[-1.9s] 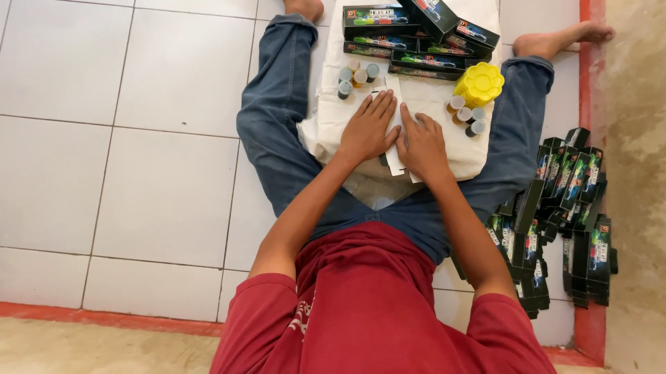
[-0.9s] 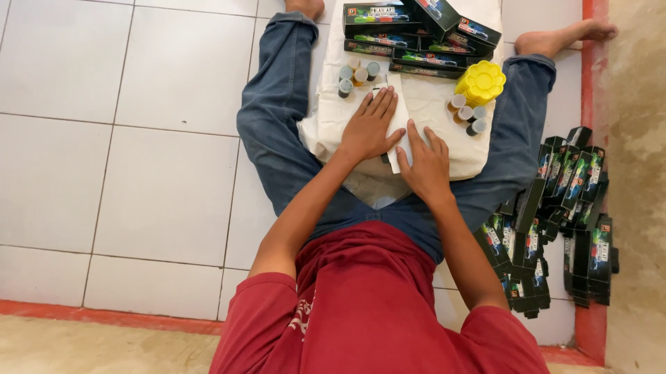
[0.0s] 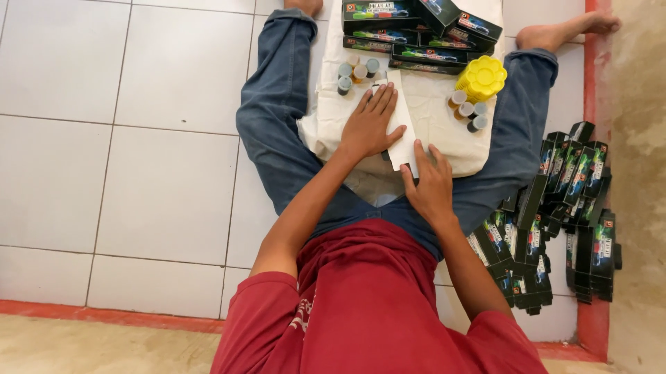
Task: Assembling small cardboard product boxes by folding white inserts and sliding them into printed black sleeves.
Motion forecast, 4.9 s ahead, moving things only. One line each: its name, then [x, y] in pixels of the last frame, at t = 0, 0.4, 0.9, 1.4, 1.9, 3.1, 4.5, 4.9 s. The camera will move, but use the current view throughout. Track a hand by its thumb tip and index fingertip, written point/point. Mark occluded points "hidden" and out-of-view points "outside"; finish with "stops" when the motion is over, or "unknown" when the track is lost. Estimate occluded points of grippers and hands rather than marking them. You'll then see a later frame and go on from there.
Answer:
left hand: [406, 128]/[396, 92] [406, 128]/[396, 92] [407, 128]/[397, 92] [406, 127]/[396, 91] [405, 128]/[396, 92] [406, 128]/[396, 92] [399, 135]/[409, 101] [390, 138]/[413, 114]
right hand: [402, 166]/[417, 140] [406, 167]/[419, 145] [408, 163]/[420, 140] [402, 146]/[411, 120] [409, 131]/[406, 109] [402, 144]/[409, 118] [415, 164]/[421, 143] [425, 162]/[423, 145]

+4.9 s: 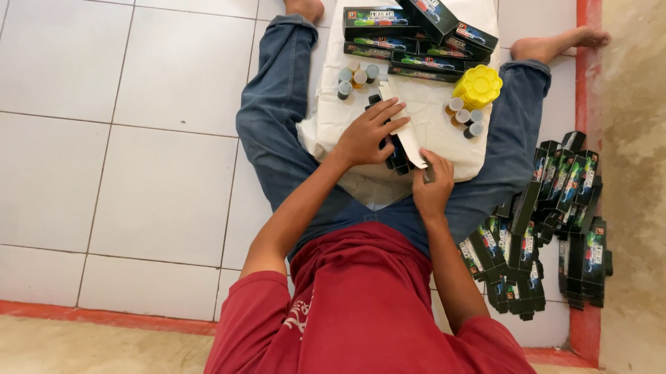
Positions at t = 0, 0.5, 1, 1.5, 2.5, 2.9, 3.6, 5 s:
flat box blank, white inside with black printed outside: [401, 129] [413, 126] [416, 121] [413, 130] [406, 134] [406, 131] stops
left hand: [388, 140]/[411, 117] [414, 124]/[416, 119] [410, 125]/[411, 119] [392, 134]/[395, 129] [379, 141]/[389, 132] [376, 141]/[390, 130] [380, 135]/[391, 105] [399, 121]/[399, 96]
right hand: [422, 165]/[420, 147] [426, 158]/[441, 140] [433, 143]/[440, 135] [428, 154]/[417, 148] [435, 162]/[423, 144] [446, 156]/[424, 145] [404, 117]/[401, 107] [403, 121]/[400, 102]

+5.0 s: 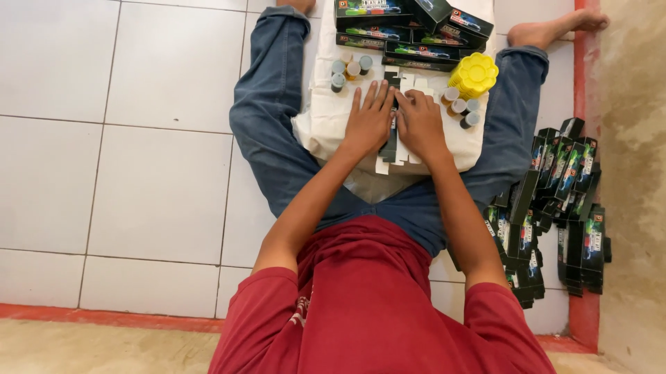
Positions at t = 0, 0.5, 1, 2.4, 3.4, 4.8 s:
left hand: [393, 114]/[392, 87] [387, 122]/[390, 93] [389, 116]/[391, 88] [396, 162]/[382, 129] [367, 167]/[378, 144] [388, 130]/[391, 98]
right hand: [397, 114]/[394, 94] [394, 111]/[392, 91] [396, 106]/[394, 91] [392, 104]/[393, 90] [394, 104]/[402, 94] [407, 100]/[408, 87]

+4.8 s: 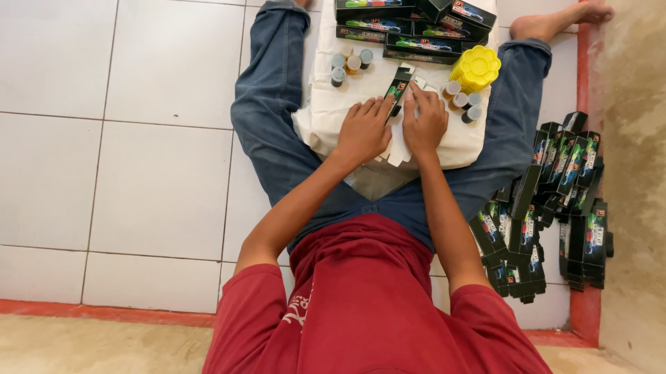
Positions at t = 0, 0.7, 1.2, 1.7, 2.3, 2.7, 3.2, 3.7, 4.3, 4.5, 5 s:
left hand: [389, 126]/[391, 94] [380, 108]/[386, 79] [393, 115]/[384, 80] [408, 121]/[405, 98] [399, 114]/[397, 98] [399, 113]/[397, 96] [384, 116]/[380, 86] [384, 114]/[381, 92] [385, 113]/[392, 82] stops
right hand: [408, 96]/[409, 82] [408, 98]/[408, 90] [413, 93]/[415, 85] [417, 95]/[416, 79] [401, 101]/[407, 79] [401, 100]/[405, 78] [388, 107]/[391, 86] [386, 108]/[389, 89] stops

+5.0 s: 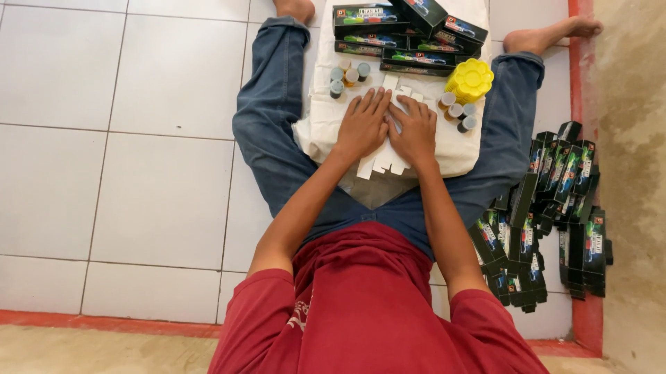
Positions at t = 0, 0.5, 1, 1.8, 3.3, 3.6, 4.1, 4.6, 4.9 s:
left hand: [384, 122]/[390, 91] [384, 135]/[387, 102] [387, 154]/[382, 122] [380, 174]/[376, 141] [362, 169]/[362, 140] [372, 154]/[372, 127] [382, 143]/[381, 114] [372, 162]/[371, 131] [376, 163]/[371, 130]

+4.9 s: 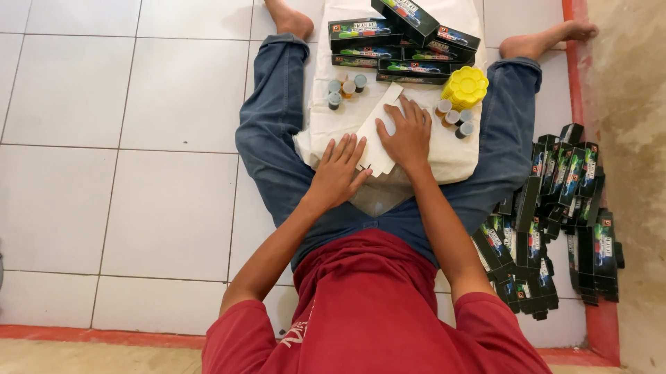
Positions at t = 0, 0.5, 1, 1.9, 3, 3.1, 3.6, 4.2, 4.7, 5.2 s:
flat box blank, white inside with black printed outside: [380, 130] [381, 130] [383, 128] [382, 128] [389, 134] [389, 135] [388, 134] [385, 137] [386, 143] [388, 147]
left hand: [371, 171]/[365, 138] [373, 171]/[361, 139] [380, 148]/[375, 118] [378, 152]/[369, 121] [351, 175]/[379, 135] [355, 174]/[380, 137] [361, 160]/[380, 144] [361, 162]/[369, 159] [363, 168]/[370, 167] [369, 175]/[376, 175]
right hand: [378, 121]/[387, 107] [378, 120]/[387, 106] [378, 120]/[386, 106] [378, 118]/[385, 104] [388, 115]/[385, 102] [387, 115]/[386, 102] [387, 115]/[385, 104] [385, 118]/[382, 98] [392, 129]/[391, 114] [405, 136]/[394, 122]

